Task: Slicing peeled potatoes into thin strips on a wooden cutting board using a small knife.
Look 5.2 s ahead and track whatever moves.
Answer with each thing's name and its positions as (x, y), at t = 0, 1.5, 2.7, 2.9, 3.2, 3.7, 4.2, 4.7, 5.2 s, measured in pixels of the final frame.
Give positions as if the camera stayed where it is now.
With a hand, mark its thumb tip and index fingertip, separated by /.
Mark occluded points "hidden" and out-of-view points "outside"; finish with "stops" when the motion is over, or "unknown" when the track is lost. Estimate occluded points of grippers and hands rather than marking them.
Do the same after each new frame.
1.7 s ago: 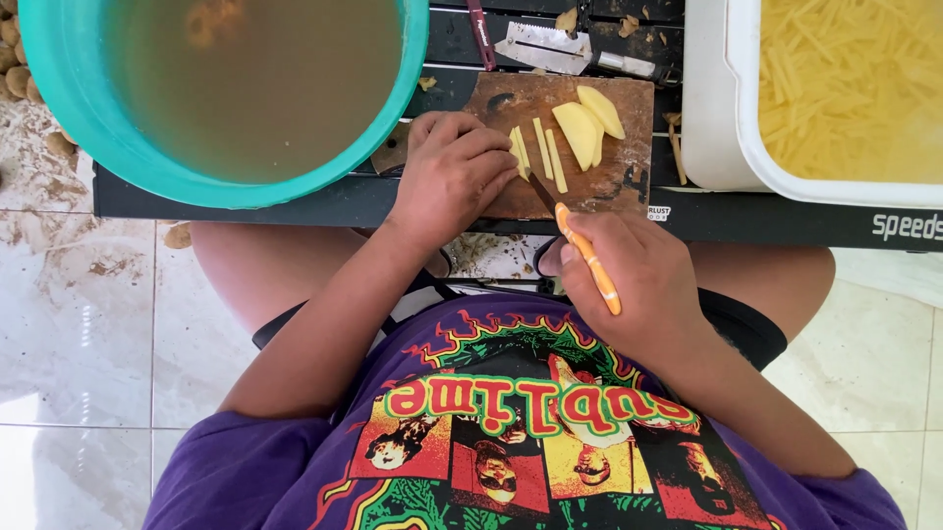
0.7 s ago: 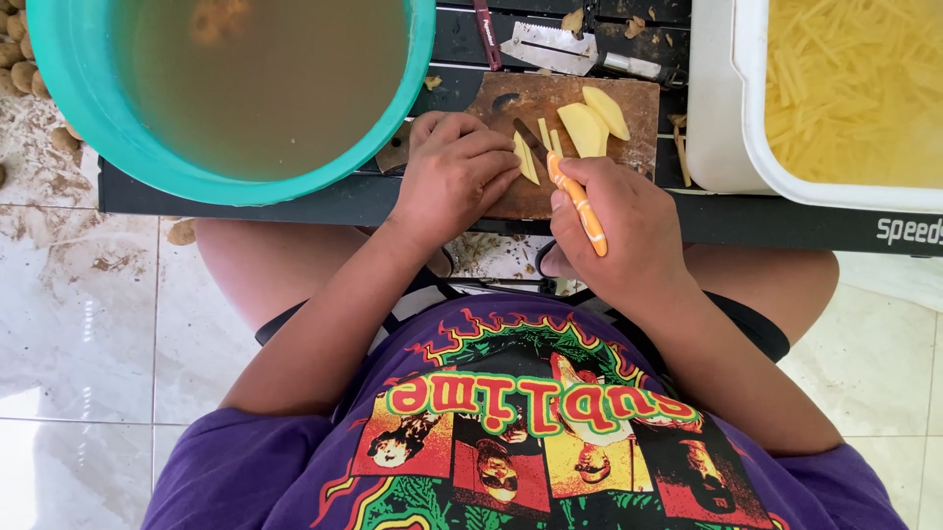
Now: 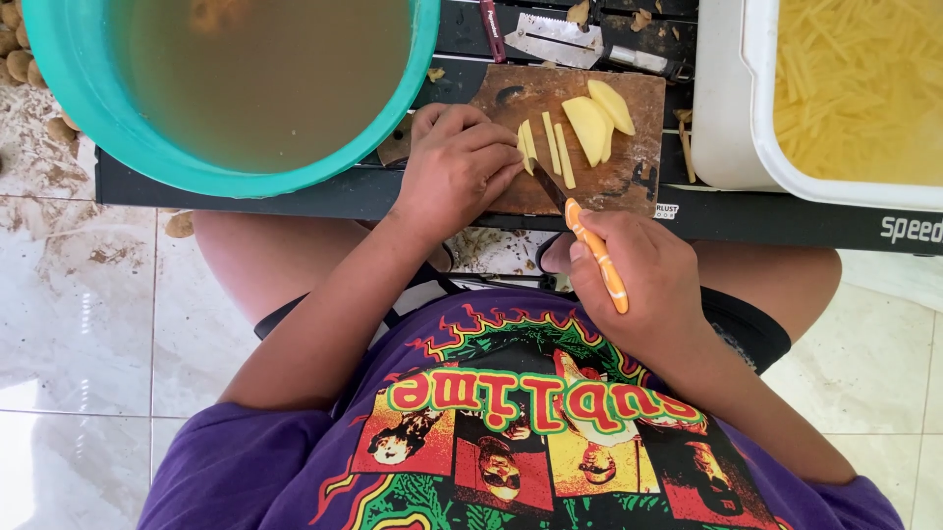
small knife with orange and white handle: (579, 230) (572, 190) (628, 189) (636, 203) (638, 234) (604, 236) (608, 233) (593, 230) (583, 235)
left hand: (527, 158)/(523, 159) (521, 159)/(519, 141) (529, 175)/(528, 151) (544, 179)/(537, 150) (553, 190)/(553, 161) (525, 178)/(527, 139) (524, 178)/(527, 149) (513, 186)/(513, 140) (522, 171)/(525, 155)
right hand: (577, 246)/(580, 221) (568, 203)/(573, 173) (633, 206)/(637, 181) (639, 217)/(644, 192) (643, 247)/(649, 224) (606, 252)/(610, 226) (609, 247)/(612, 224) (592, 255)/(598, 227) (580, 257)/(586, 229)

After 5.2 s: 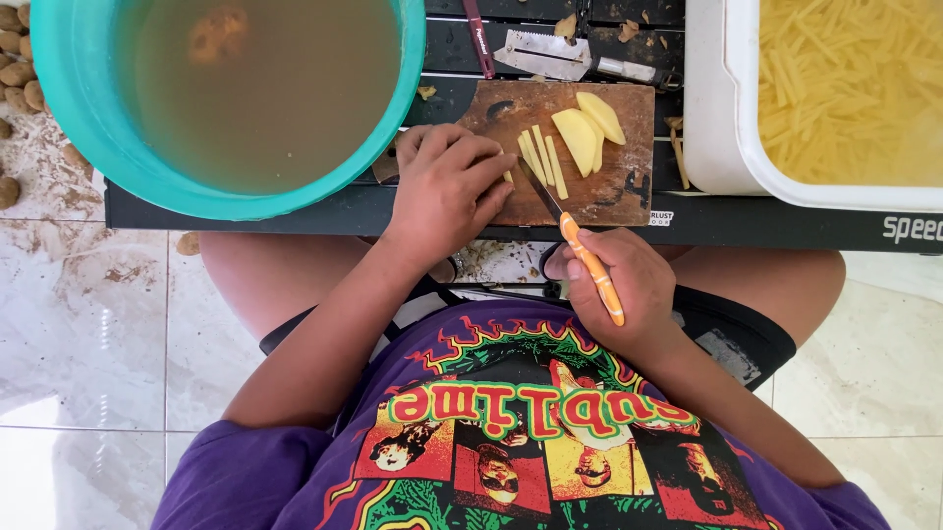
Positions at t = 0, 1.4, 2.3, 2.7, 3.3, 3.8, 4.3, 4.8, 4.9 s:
small knife with orange and white handle: (575, 238) (542, 234) (543, 237) (541, 231) (535, 243) (633, 229) (636, 206) (627, 187) (627, 187)
left hand: (514, 178)/(516, 162) (479, 165)/(505, 158) (479, 162)/(507, 156) (485, 173)/(508, 168) (502, 202)/(515, 153) (504, 189)/(497, 187) (508, 190)/(515, 172) stops
right hand: (573, 260)/(578, 233) (540, 260)/(544, 236) (543, 262)/(545, 241) (540, 263)/(550, 238) (538, 269)/(537, 252) (647, 255)/(656, 232) (663, 215)/(660, 200) (664, 193)/(653, 176) (662, 193)/(651, 174)

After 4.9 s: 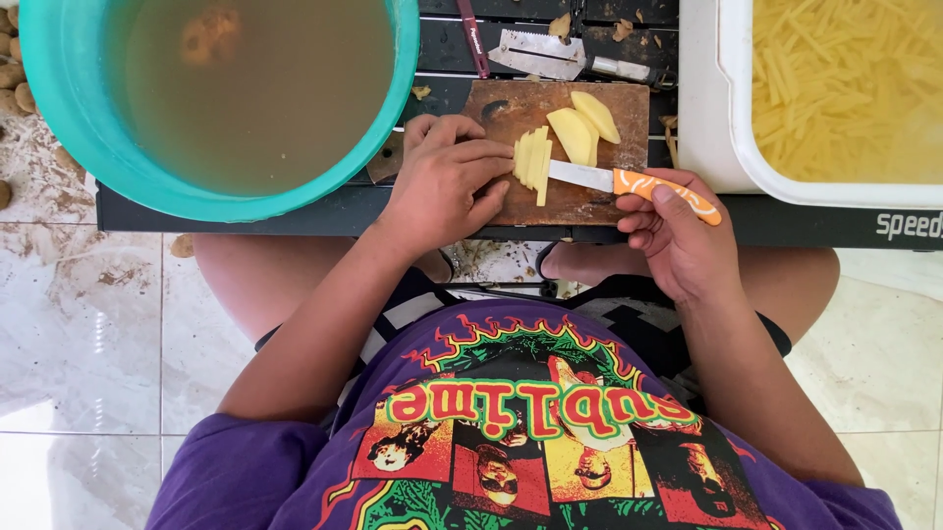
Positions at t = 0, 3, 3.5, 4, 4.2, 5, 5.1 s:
small knife with orange and white handle: (629, 183) hidden (673, 200) (655, 211) (629, 213) (587, 218) (586, 217)
peeled potato slice: (570, 135) (570, 135) (570, 135) (527, 148) (531, 143) (544, 144) (544, 144)
left hand: (508, 179)/(518, 167) (536, 170)/(542, 144) (516, 180)/(514, 164) (508, 176)/(520, 137) (512, 176)/(517, 145) (525, 185)/(528, 160) (524, 185)/(528, 160)

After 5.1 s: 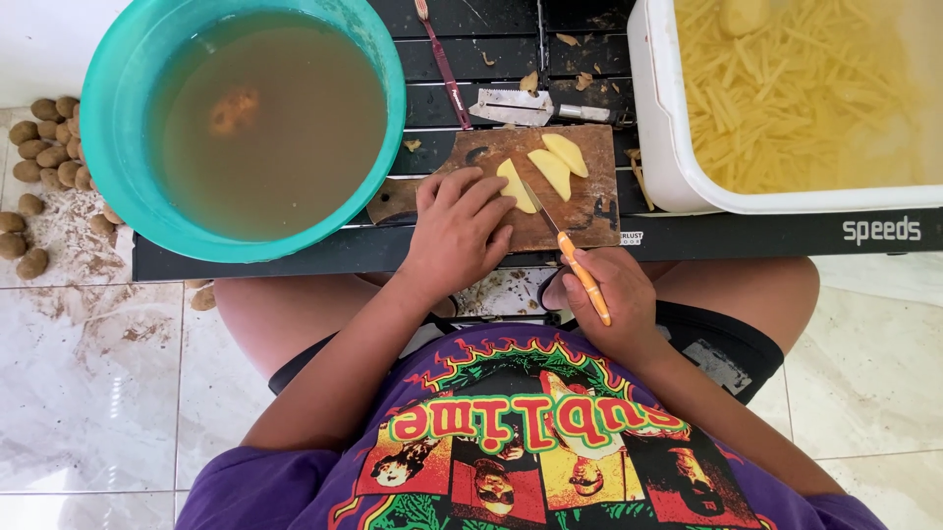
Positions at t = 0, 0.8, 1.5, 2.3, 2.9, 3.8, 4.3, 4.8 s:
small knife with orange and white handle: (567, 247) (546, 212) (543, 215) (565, 247) (595, 258) (552, 205) (546, 204) (563, 240)
right hand: (566, 276)/(574, 249) (536, 230)/(541, 199) (534, 236)/(539, 206) (565, 272)/(565, 250) (596, 279)/(597, 253) (545, 220)/(548, 191) (535, 219)/(540, 191) (558, 257)/(560, 234)

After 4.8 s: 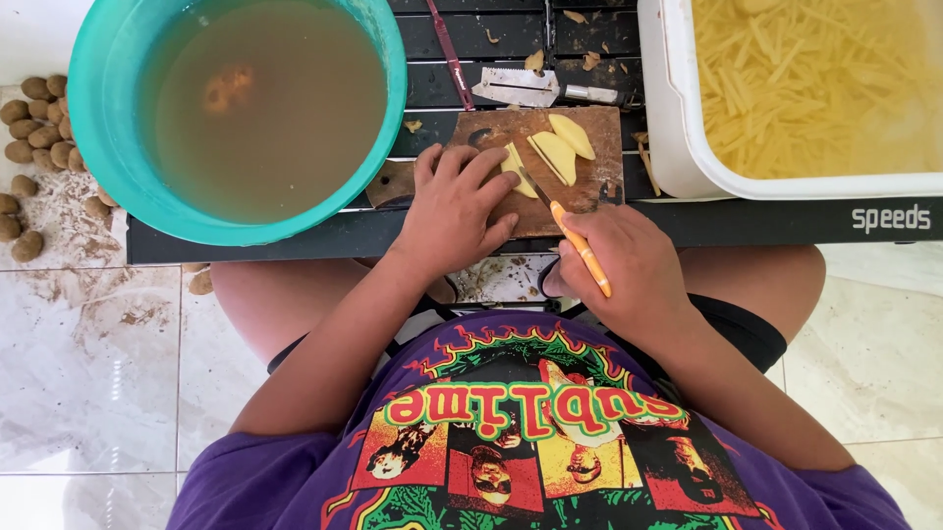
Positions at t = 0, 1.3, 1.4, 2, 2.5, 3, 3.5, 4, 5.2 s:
small knife with orange and white handle: (566, 227) (579, 210) (561, 190) (548, 186) (560, 222) (584, 258) (597, 231) (553, 185) (570, 249)
right hand: (560, 244)/(563, 221) (576, 225)/(580, 198) (558, 202)/(560, 177) (539, 198)/(543, 171) (556, 242)/(561, 218) (581, 282)/(585, 254) (599, 250)/(601, 222) (550, 198)/(553, 172) (566, 270)/(568, 246)

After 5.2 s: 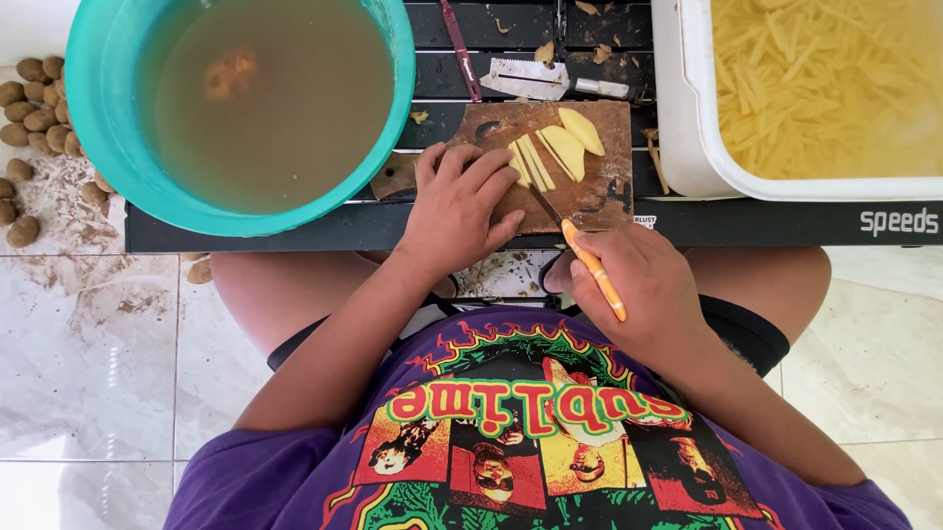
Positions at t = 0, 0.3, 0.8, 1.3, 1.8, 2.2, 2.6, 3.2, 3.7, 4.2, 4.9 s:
small knife with orange and white handle: (576, 246) (590, 244) (596, 224) (547, 191) (558, 214) (566, 243) (587, 258) (585, 235) (583, 239) (583, 233) (561, 221)
right hand: (572, 266)/(574, 242) (587, 263)/(591, 237) (596, 242)/(601, 214) (539, 208)/(545, 179) (549, 234)/(557, 207) (560, 263)/(566, 241) (584, 278)/(589, 253) (589, 252)/(594, 224) (585, 258)/(590, 231) (583, 254)/(588, 229) (557, 243)/(565, 218)

